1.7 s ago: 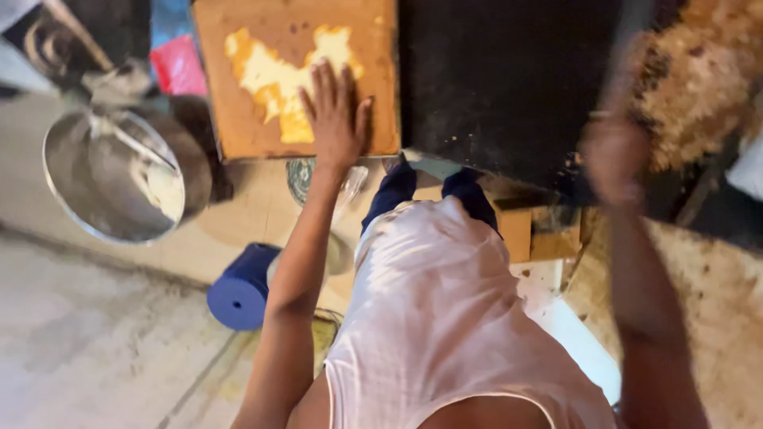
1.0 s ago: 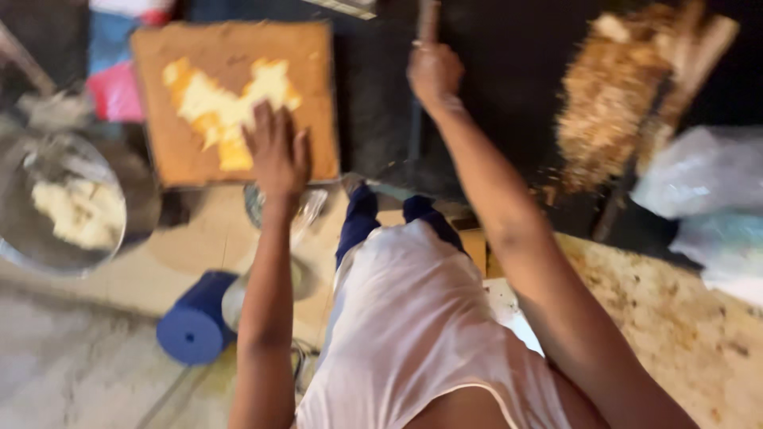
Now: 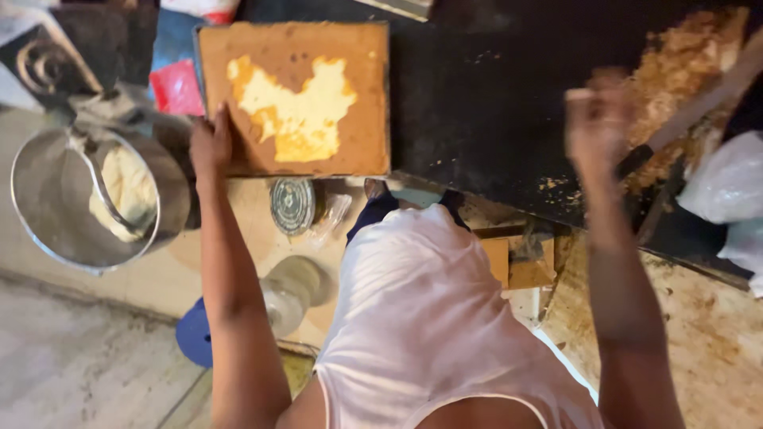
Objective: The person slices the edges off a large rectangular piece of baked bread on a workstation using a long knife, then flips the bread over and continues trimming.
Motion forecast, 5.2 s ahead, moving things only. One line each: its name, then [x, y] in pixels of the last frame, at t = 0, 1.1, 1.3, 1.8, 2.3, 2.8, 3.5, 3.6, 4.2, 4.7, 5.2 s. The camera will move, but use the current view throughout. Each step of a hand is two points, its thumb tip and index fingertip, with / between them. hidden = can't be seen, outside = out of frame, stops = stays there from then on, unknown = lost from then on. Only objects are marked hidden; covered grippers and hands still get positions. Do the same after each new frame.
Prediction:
large rectangular baked bread: [294, 99] [367, 152] [425, 133] [474, 132] [480, 137] [484, 140] [482, 146] [483, 146] [480, 139] [456, 123] [448, 122]
rectangular metal baking tray: [294, 99] [367, 152] [425, 133] [474, 132] [480, 137] [484, 140] [482, 146] [483, 146] [480, 139] [456, 123] [448, 122]
long knife with orange handle: [670, 185] [670, 185] [687, 165] outside [686, 187] [650, 185] [602, 241] [601, 242] [720, 198] [681, 149] [648, 107]
left hand: [222, 108]/[205, 113] [288, 172]/[287, 169] [348, 136]/[339, 133] [440, 139]/[438, 98] [483, 197]/[488, 144] [530, 175]/[546, 129] [536, 183]/[548, 135] [536, 183]/[548, 135] [512, 166]/[513, 117] [400, 187]/[355, 178] [396, 99]/[382, 74]
right hand: [577, 100]/[592, 87] [564, 115]/[571, 96] [630, 184]/[665, 160] [762, 304]/outside [567, 227]/[603, 191] [565, 227]/[596, 185] [566, 310]/[579, 264] [570, 315]/[580, 270] [636, 238]/[658, 221] [547, 81]/[552, 64] [551, 172]/[559, 166]

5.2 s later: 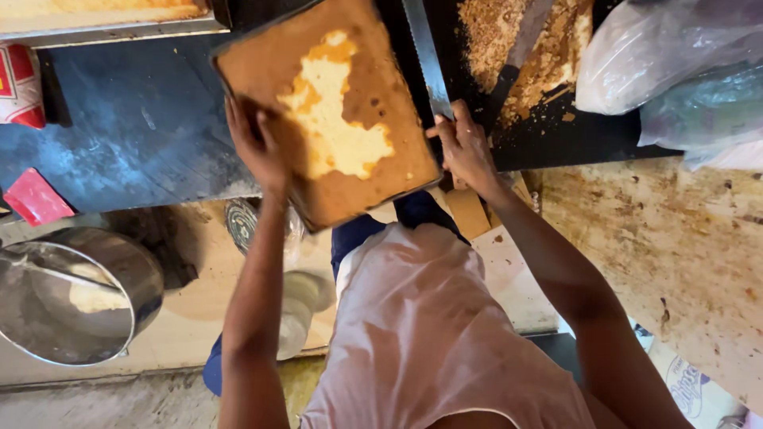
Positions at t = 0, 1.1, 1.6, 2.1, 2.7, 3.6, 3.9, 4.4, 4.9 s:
large rectangular baked bread: [328, 113] [344, 121] [345, 137] [346, 138] [341, 127] [317, 127] [318, 126] [326, 129] [328, 123]
rectangular metal baking tray: [328, 113] [344, 121] [345, 137] [346, 138] [341, 127] [317, 127] [318, 126] [326, 129] [328, 123]
long knife with orange handle: [427, 62] [428, 105] [435, 184] [444, 248] [411, 103] [375, 41] [372, 35] [456, 112] [486, 74]
left hand: [263, 115]/[236, 98] [270, 111]/[261, 90] [273, 120]/[265, 97] [275, 117]/[262, 95] [277, 60]/[275, 30] [279, 53]/[269, 25] [277, 52]/[271, 28] [277, 50]/[275, 45] [295, 44]/[292, 43]
right hand: [441, 121]/[447, 111] [433, 158]/[444, 107] [460, 250]/[461, 199] [468, 276]/[466, 263] [448, 176]/[443, 130] [422, 91]/[400, 42] [425, 79]/[397, 35] [523, 135]/[487, 100] [527, 152]/[525, 94]

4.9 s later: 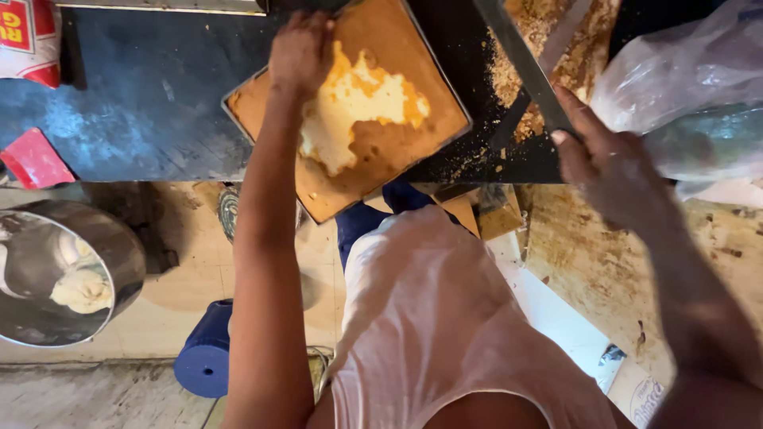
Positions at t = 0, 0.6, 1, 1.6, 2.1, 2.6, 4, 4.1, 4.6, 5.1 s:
large rectangular baked bread: [349, 107] [348, 102] [321, 100] [294, 95] [266, 79] [283, 71] hidden hidden hidden [446, 87]
rectangular metal baking tray: [349, 107] [351, 113] [340, 107] [331, 100] [322, 94] [326, 87] [412, 21] [412, 21] [419, 25] outside
long knife with orange handle: [525, 66] [446, 31] [442, 53] [404, 38] [408, 71] [451, 159] [566, 43] stops
left hand: [330, 25]/[326, 25] [308, 163]/[256, 167] [250, 86]/[232, 65] [248, 66]/[240, 50] [243, 63]/[238, 49] [243, 58]/[236, 44] [252, 43]/[277, 23] [270, 68]/[276, 48] [341, 59]/[327, 39] outside
right hand: [555, 141]/[557, 89] [463, 76]/[467, 68] [455, 108]/[461, 69] [430, 107]/[422, 49] [440, 132]/[424, 78] [498, 200]/[479, 163] [436, 71]/[448, 18] [461, 80]/[478, 43] [467, 90]/[469, 79] [518, 32]/[514, 25]

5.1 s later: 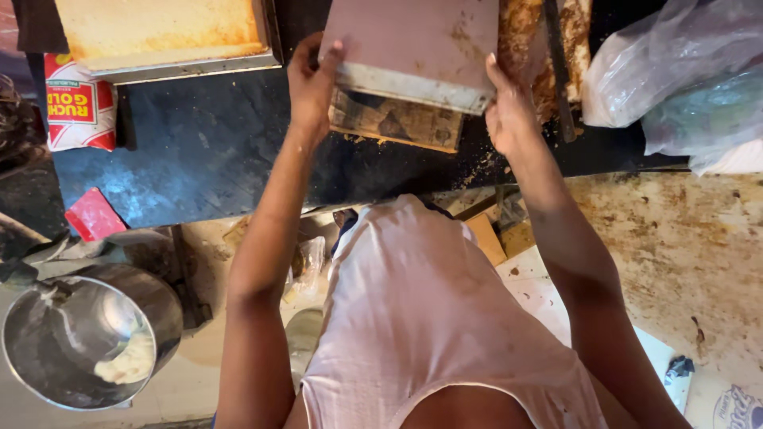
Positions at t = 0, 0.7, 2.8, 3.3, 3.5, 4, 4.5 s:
large rectangular baked bread: [396, 133] [396, 133] [396, 133] [396, 133] [256, 65] [279, 72] [258, 96]
rectangular metal baking tray: [411, 45] [458, 49] hidden hidden hidden hidden hidden
left hand: [338, 49]/[322, 37] [356, 125]/[345, 97] [380, 80]/[379, 31] [354, 109]/[345, 70] [301, 121]/[281, 104] [285, 130]/[298, 139] [253, 103]/[246, 102]
right hand: [489, 64]/[488, 59] [517, 72]/[555, 12] [444, 19]/outside unknown

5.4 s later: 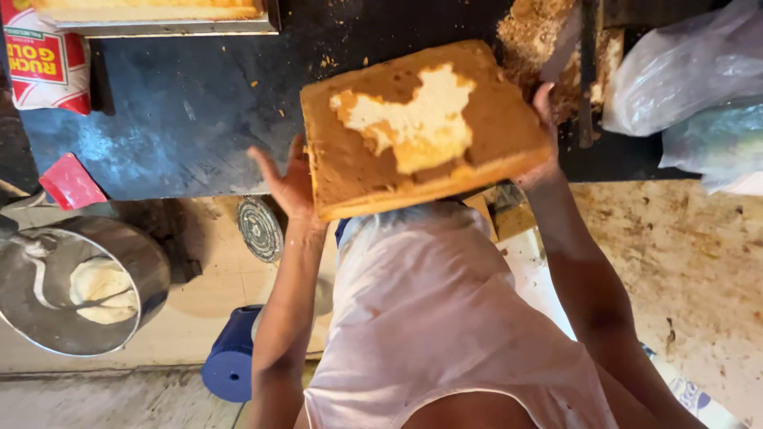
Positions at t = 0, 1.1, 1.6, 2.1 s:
large rectangular baked bread: [423, 125] [442, 67] [449, 76] [449, 76]
long knife with orange handle: [588, 72] [607, 73] [597, 82] [553, 104]
left hand: [252, 153]/[307, 129] [405, 115]/[395, 92] [405, 117]/[402, 93] [412, 121]/[415, 101]
right hand: [538, 94]/[492, 95] [587, 109]/[601, 91] [587, 117]/[604, 98] [544, 136]/[569, 111]

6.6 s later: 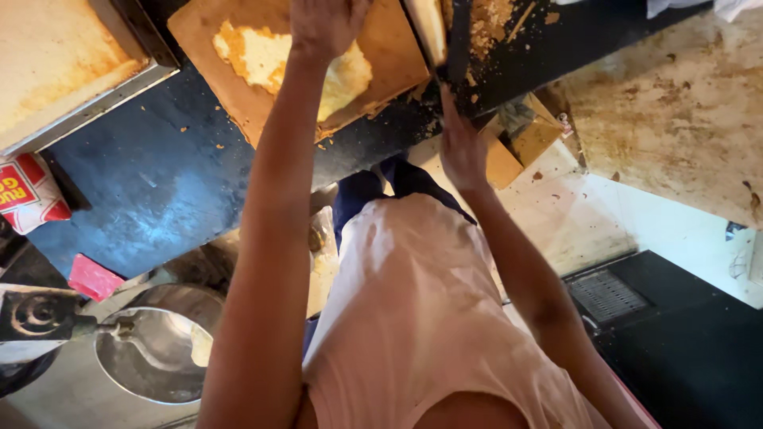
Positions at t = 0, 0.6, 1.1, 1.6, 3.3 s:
large rectangular baked bread: hidden [326, 40] [324, 63] [321, 43] [318, 35]
long knife with orange handle: [451, 54] outside outside outside outside
long strip of bread crust: [428, 30] outside stops
right hand: [449, 124]/[451, 89] [416, 105]/[433, 74] outside/[408, 8] outside [426, 54]/outside

